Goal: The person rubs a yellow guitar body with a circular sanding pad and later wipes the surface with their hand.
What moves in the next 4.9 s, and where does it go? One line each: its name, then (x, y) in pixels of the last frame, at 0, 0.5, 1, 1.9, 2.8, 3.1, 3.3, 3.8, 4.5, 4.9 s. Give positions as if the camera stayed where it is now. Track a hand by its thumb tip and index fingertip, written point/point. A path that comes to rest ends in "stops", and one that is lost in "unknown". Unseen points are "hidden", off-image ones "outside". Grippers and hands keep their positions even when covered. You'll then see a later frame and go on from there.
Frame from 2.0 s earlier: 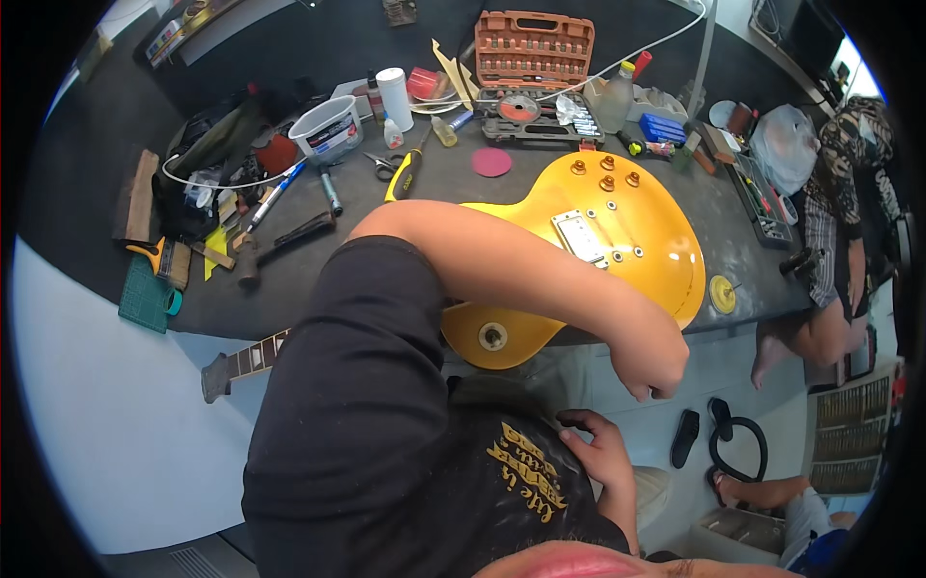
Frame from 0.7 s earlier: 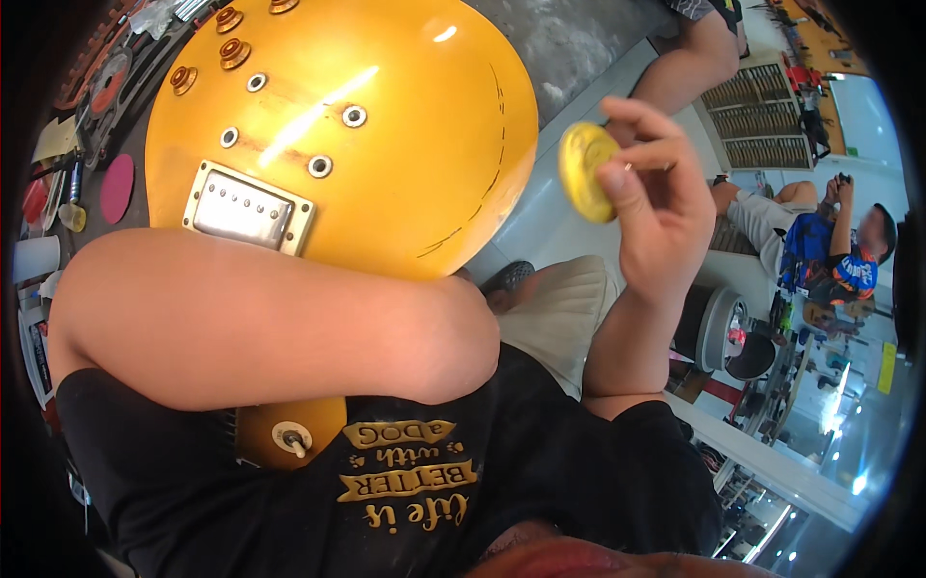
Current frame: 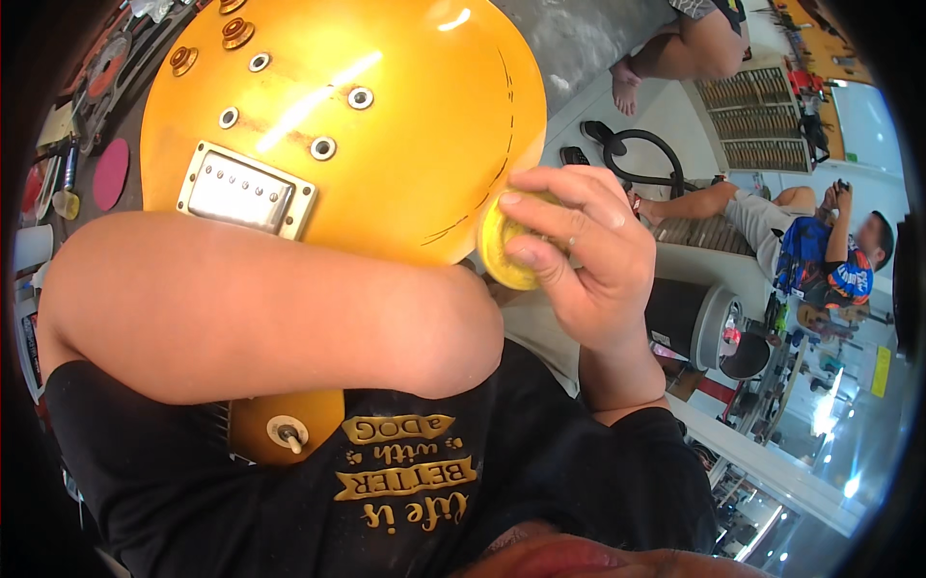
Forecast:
yellow round sanding pad with metal shank: (509, 243) (498, 256) (507, 243) (533, 201) (504, 240) (529, 199) (516, 216) (524, 197) (521, 211) (495, 252)
right hand: (516, 229)/(517, 196) (516, 230)/(517, 195) (508, 231)/(516, 202) (534, 189)/(543, 160) (515, 214)/(517, 186) (536, 178)/(546, 156) (518, 208)/(519, 186) (538, 175)/(542, 152) (525, 204)/(526, 183) (517, 217)/(517, 196)

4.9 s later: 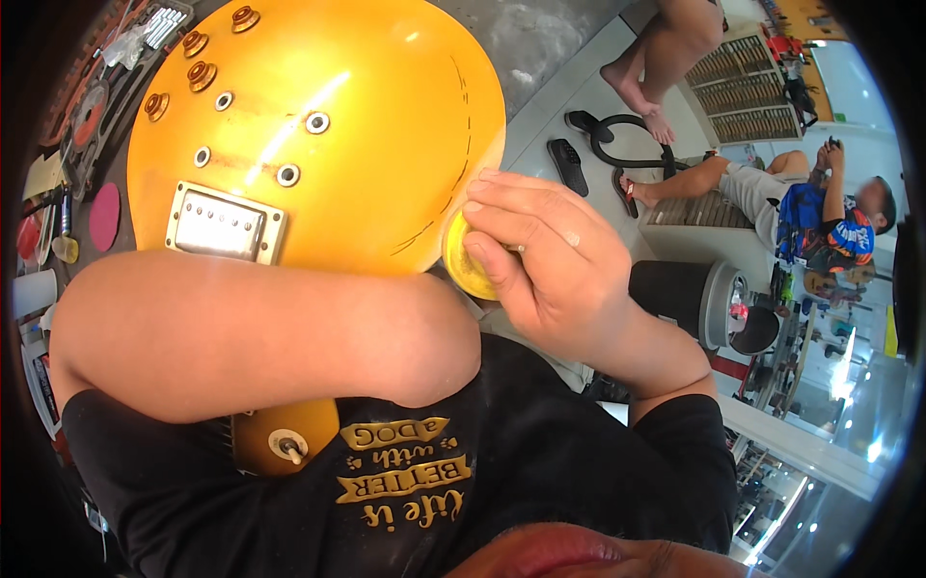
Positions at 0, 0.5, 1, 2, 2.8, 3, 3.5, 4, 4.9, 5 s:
yellow round sanding pad with metal shank: (466, 256) (465, 249) (476, 236) (476, 235) (496, 217) (482, 231) (477, 235) (473, 237) (488, 217) (474, 240)
right hand: (490, 218)/(486, 198) (481, 221)/(476, 201) (492, 209)/(488, 189) (485, 219)/(481, 199) (534, 171)/(528, 153) (515, 185)/(512, 171) (498, 192)/(503, 179) (502, 190)/(509, 175) (505, 206)/(502, 198) (502, 211)/(499, 204)

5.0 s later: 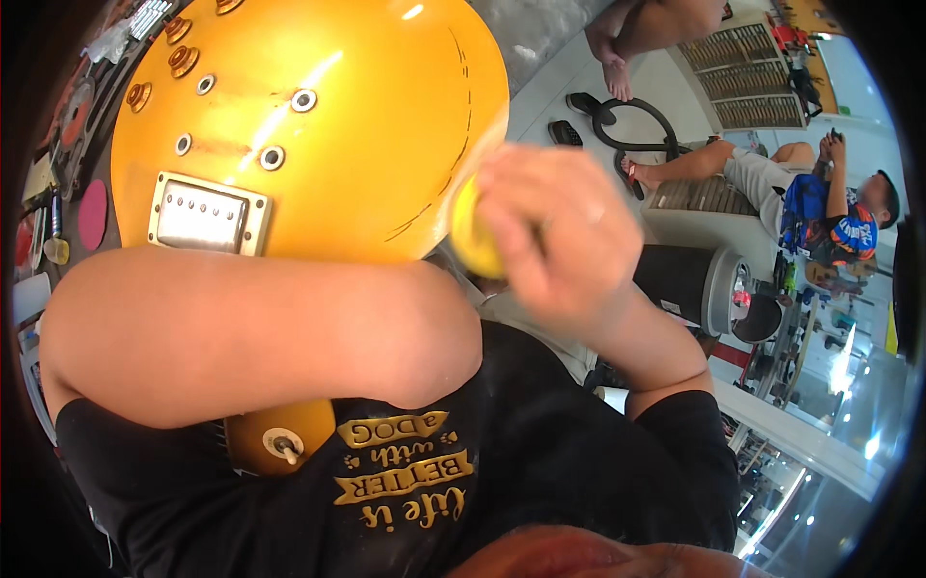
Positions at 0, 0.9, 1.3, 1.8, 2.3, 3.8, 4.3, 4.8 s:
yellow round sanding pad with metal shank: (475, 227) (478, 227) (456, 250) (456, 248) (460, 246) (469, 226) (584, 15) outside
left hand: (416, 372)/(403, 366) (409, 378)/(400, 367) (409, 378)/(402, 369) (411, 378)/(405, 366) (412, 374)/(406, 366) (407, 376)/(399, 366) (400, 377)/(410, 359) (402, 388)/(412, 356)
right hand: (505, 195)/(501, 187) (499, 193)/(500, 180) (494, 190)/(497, 176) (494, 195)/(490, 187) (500, 182)/(499, 165) (503, 171)/(494, 161) outside (502, 119)/(511, 39)

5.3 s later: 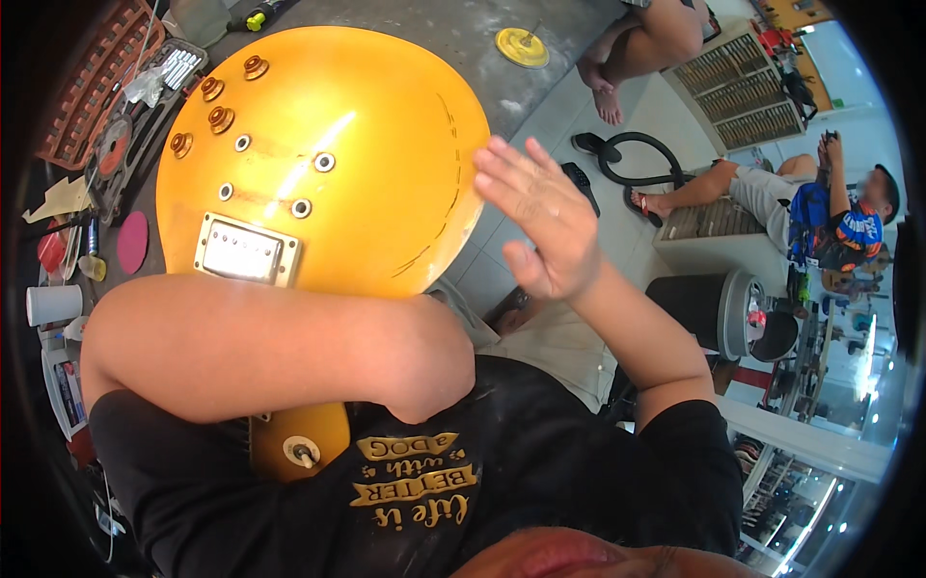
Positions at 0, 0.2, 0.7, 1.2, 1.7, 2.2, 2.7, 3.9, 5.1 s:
right hand: (494, 270)/(471, 198) (480, 355)/(437, 289) (505, 167)/(475, 133) (511, 205)/(476, 158) (504, 246)/(466, 200) (486, 293)/(445, 253) (498, 256)/(461, 221) (487, 257)/(455, 231) (526, 47)/(535, 42)

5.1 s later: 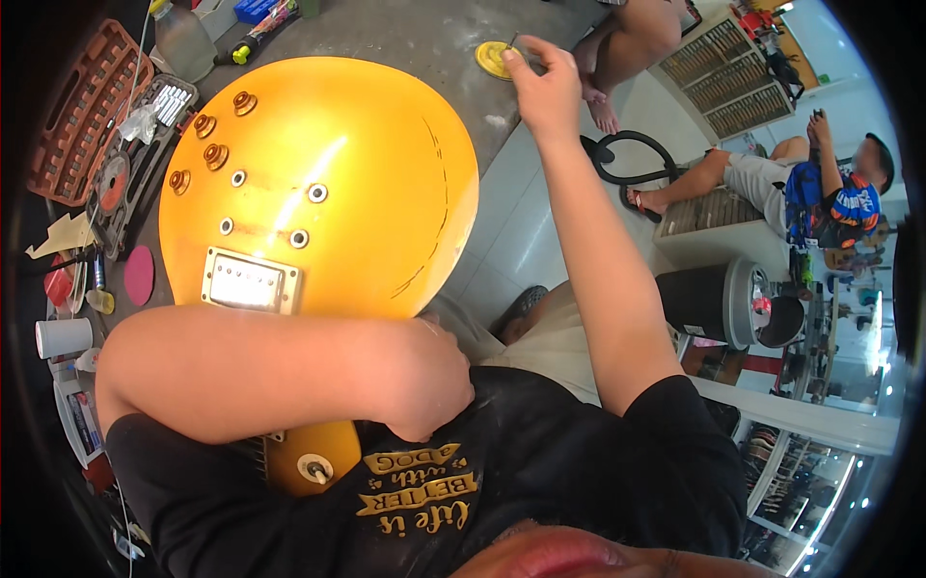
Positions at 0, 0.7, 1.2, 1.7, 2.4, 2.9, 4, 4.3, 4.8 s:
yellow round sanding pad with metal shank: (498, 59) (479, 70) (477, 69) (477, 69) (651, 208) (592, 264) (608, 251) (592, 261) (618, 272)
grey sandpaper disc: hidden hidden hidden hidden hidden hidden (588, 232) (570, 235) (590, 228)
left hand: (416, 435)/(439, 394) (424, 439)/(459, 388) (421, 434)/(458, 384) unknown
right hand: (510, 58)/(519, 52) (468, 65)/(474, 63) (468, 65)/(474, 62) (470, 64)/(475, 61) (614, 192)/(603, 170) (588, 231)/(576, 231) (629, 219)/(618, 219) (603, 227)/(593, 229) (632, 233)/(620, 236)

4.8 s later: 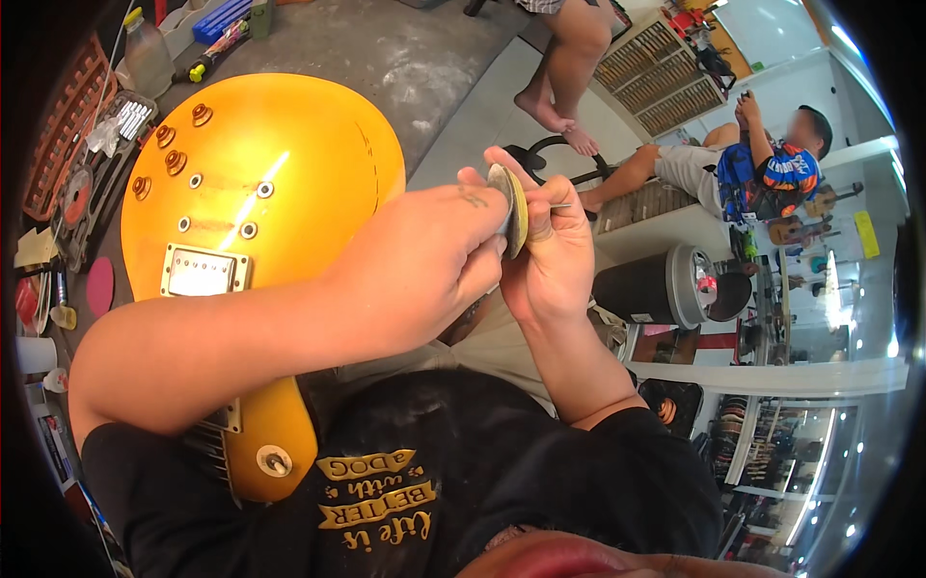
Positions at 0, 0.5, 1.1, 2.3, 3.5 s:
yellow round sanding pad with metal shank: (514, 211) (511, 226) (515, 234) (557, 213) (476, 244)
grey sandpaper disc: (502, 201) (491, 225) (480, 239) (489, 216) (451, 256)
left hand: (489, 251)/(472, 243) (480, 242)/(461, 239) (474, 233)/(452, 253) (463, 206)/(455, 236) (478, 193)/(504, 207)
right hand: (541, 201)/(532, 207) (533, 198)/(520, 200) (522, 249)/(542, 228) (595, 208)/(572, 199) (479, 244)/(498, 224)

